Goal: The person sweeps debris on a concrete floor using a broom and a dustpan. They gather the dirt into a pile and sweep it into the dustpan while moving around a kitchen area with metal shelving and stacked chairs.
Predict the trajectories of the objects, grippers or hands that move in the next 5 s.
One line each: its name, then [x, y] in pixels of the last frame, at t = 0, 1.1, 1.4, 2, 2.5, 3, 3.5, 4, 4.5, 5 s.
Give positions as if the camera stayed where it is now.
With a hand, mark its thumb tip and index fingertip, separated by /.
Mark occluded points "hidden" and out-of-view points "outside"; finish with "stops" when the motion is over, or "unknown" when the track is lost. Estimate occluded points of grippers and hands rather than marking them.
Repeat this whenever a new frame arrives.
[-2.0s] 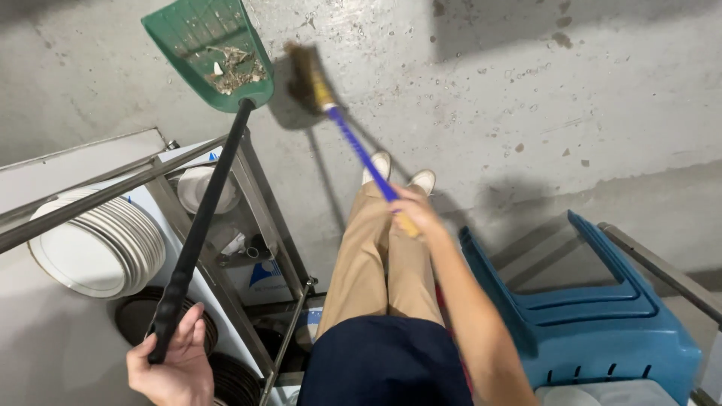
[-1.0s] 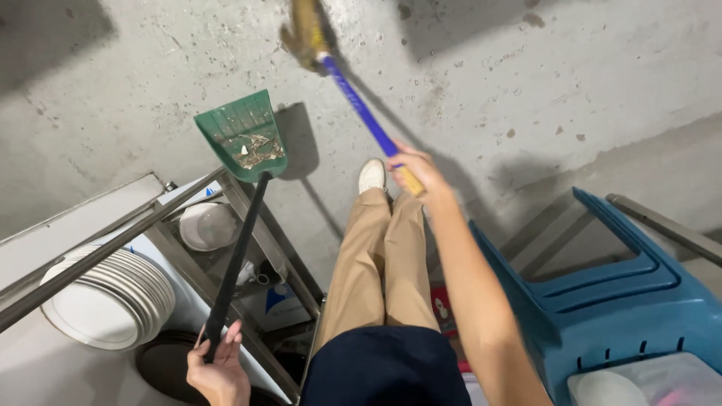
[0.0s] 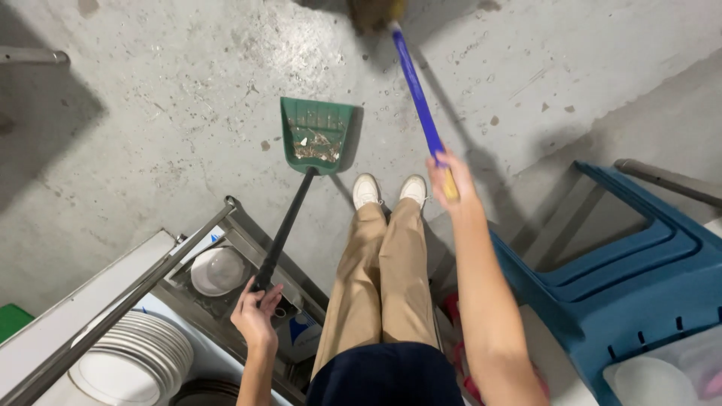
green dustpan with long black handle: [315, 143] [343, 141] [340, 141] [338, 141] [330, 147] [320, 146] [309, 153] [284, 165] [262, 174] [247, 186]
straw broom with blue handle: [411, 79] [472, 78] [447, 145] [425, 106] [573, 114] [410, 178] [462, 205] [351, 210] [408, 176] [341, 183]
left hand: [257, 295]/[257, 277] [296, 207]/[289, 200] [291, 208]/[283, 202] [291, 207]/[282, 196] [270, 218]/[260, 209] [277, 207]/[265, 197] [260, 217]/[249, 208] [236, 221]/[226, 212] [221, 246]/[213, 239] [222, 241]/[214, 237]
right hand: [439, 155]/[438, 143] [472, 186]/[485, 157] [482, 266]/[485, 230] [439, 212]/[445, 178] [555, 231]/[572, 201] [405, 282]/[413, 247] [473, 350]/[491, 307] [343, 297]/[354, 271] [439, 315]/[448, 268] [350, 273]/[352, 269]

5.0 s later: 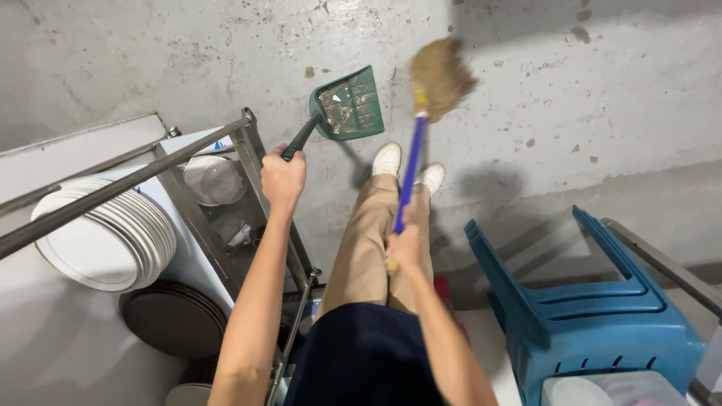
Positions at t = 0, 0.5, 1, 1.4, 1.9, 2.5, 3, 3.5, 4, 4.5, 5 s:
green dustpan with long black handle: [342, 108] [331, 124] [314, 154] [303, 160] [292, 173] [282, 182] [278, 182] [276, 177] [285, 122] [278, 157] [265, 180]
straw broom with blue handle: [416, 144] [430, 184] [428, 173] [393, 213] [392, 133] [399, 156] [361, 231] [449, 178] [437, 203] [336, 181] [314, 216]
left hand: [297, 154]/[282, 146] [282, 186]/[270, 178] [288, 217]/[275, 213] [276, 225]/[265, 220] [275, 232]/[267, 228] [278, 235]/[269, 229] [270, 248]/[262, 242] [261, 338]/[250, 313] [290, 321]/[281, 291] [305, 301]/[295, 280] [306, 304]/[294, 286]
right hand: [391, 232]/[392, 229] [460, 316]/[467, 270] [416, 249]/[419, 234] [444, 325]/[445, 280] [408, 215]/[414, 188] [437, 256]/[439, 215] [425, 338]/[420, 296] [482, 297]/[492, 253] [472, 307]/[481, 266] [392, 303]/[390, 263] [375, 335]/[364, 295]

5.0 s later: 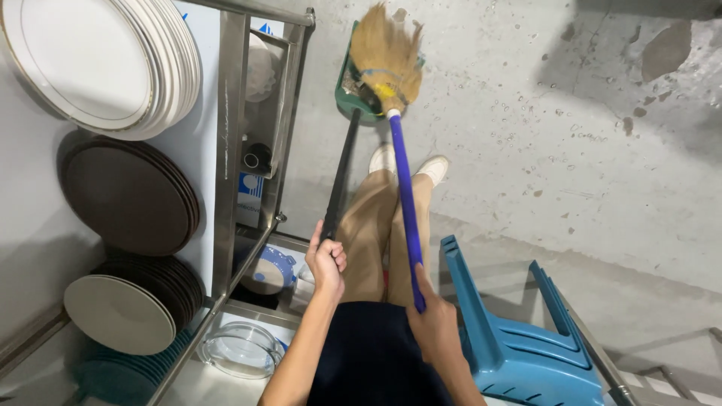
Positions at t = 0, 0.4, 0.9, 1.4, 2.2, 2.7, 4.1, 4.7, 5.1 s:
green dustpan with long black handle: [357, 92] [358, 80] [364, 107] [342, 137] [328, 124] [322, 129] [299, 145] [294, 161] [334, 156]
straw broom with blue handle: [402, 158] [397, 188] [410, 247] [471, 219] [400, 163] [468, 128] [375, 201] [361, 211] [417, 253]
left hand: [336, 244]/[321, 220] [329, 247]/[314, 219] [302, 260]/[291, 233] [291, 260]/[280, 236] [304, 175]/[298, 171] [285, 193]/[277, 188] [280, 211]/[282, 214] [274, 225]/[274, 226] [285, 246]/[281, 231]
right hand: [413, 305]/[420, 261] [422, 360]/[430, 308] outside/[455, 370] [468, 367]/[486, 317] [402, 252]/[409, 232] [467, 247]/[483, 211] [421, 311]/[418, 268] [398, 289]/[396, 264] [446, 403]/[455, 346]

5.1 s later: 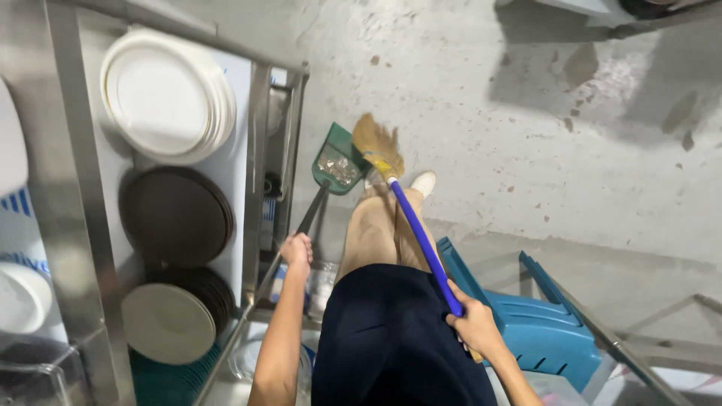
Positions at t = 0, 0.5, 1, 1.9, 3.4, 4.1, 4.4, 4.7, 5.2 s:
green dustpan with long black handle: [338, 165] [484, 146] [684, 192] outside outside outside outside outside outside
straw broom with blue handle: [410, 214] [554, 251] [680, 295] outside outside outside outside outside outside
left hand: [307, 238]/[302, 229] [398, 218]/[385, 193] [577, 196]/[580, 201] outside outside outside outside outside outside
right hand: [447, 318]/[448, 279] [528, 335]/[543, 306] [639, 353]/[640, 331] outside/[720, 326] outside outside outside/[721, 281] outside outside

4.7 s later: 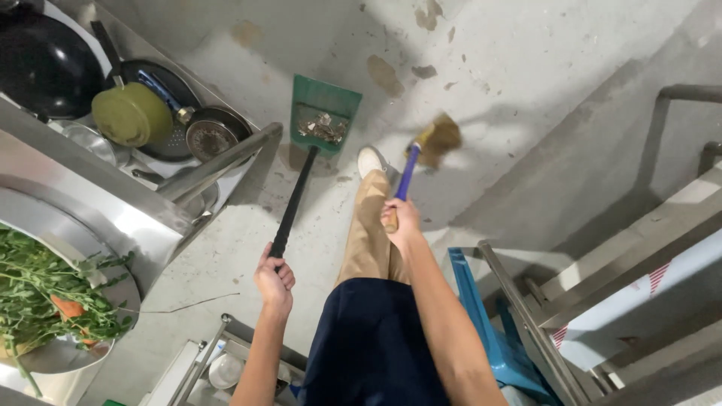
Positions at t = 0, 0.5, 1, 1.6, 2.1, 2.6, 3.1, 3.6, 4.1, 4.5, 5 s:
green dustpan with long black handle: [323, 121] [309, 120] [314, 120] [308, 120] [297, 126] [283, 128] [267, 135] [243, 124] [234, 132] [264, 174] [250, 191]
straw broom with blue handle: [410, 167] [542, 115] [364, 148] [502, 51] [352, 163] [365, 131] [392, 137] [465, 34] [438, 247] [397, 136] [405, 211]
left hand: [279, 260]/[271, 239] [285, 225]/[273, 209] [288, 176]/[274, 169] [286, 175]/[276, 167] [287, 176]/[276, 169] [294, 176]/[279, 169] [293, 213]/[277, 201] [365, 227]/[347, 216] [395, 194]/[373, 186] [420, 233]/[397, 218] [430, 267]/[403, 246]
right hand: [387, 202]/[397, 197] [530, 199]/[554, 179] [377, 222]/[386, 197] [494, 111]/[493, 113] [404, 256]/[399, 222] [383, 200]/[385, 196] [464, 232]/[464, 197] [580, 48]/[580, 39] [475, 190]/[456, 180] [458, 74]/[446, 76] [465, 163]/[496, 138]

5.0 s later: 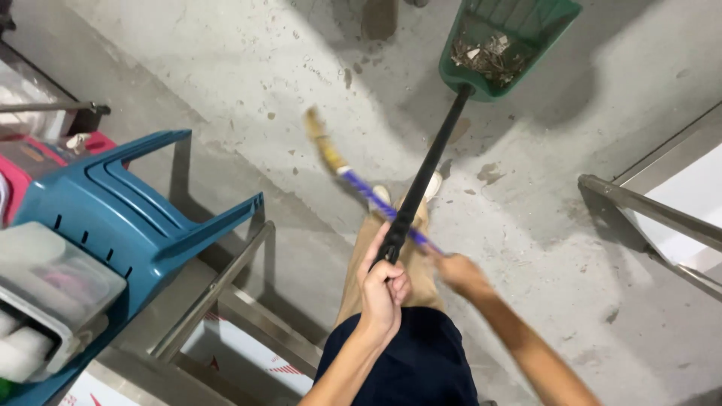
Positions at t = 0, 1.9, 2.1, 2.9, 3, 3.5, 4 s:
green dustpan with long black handle: [496, 51] hidden [410, 99] [527, 66] [536, 73] [544, 99] [548, 93]
straw broom with blue handle: [364, 189] [517, 65] [516, 30] [551, 271] [562, 294] [614, 273] [542, 214]
right hand: [427, 253]/[442, 272] [525, 176]/[531, 156] [512, 122]/[516, 108] [506, 346]/[511, 343] [514, 347]/[510, 349] [579, 292]/[573, 291] [493, 287]/[507, 277]

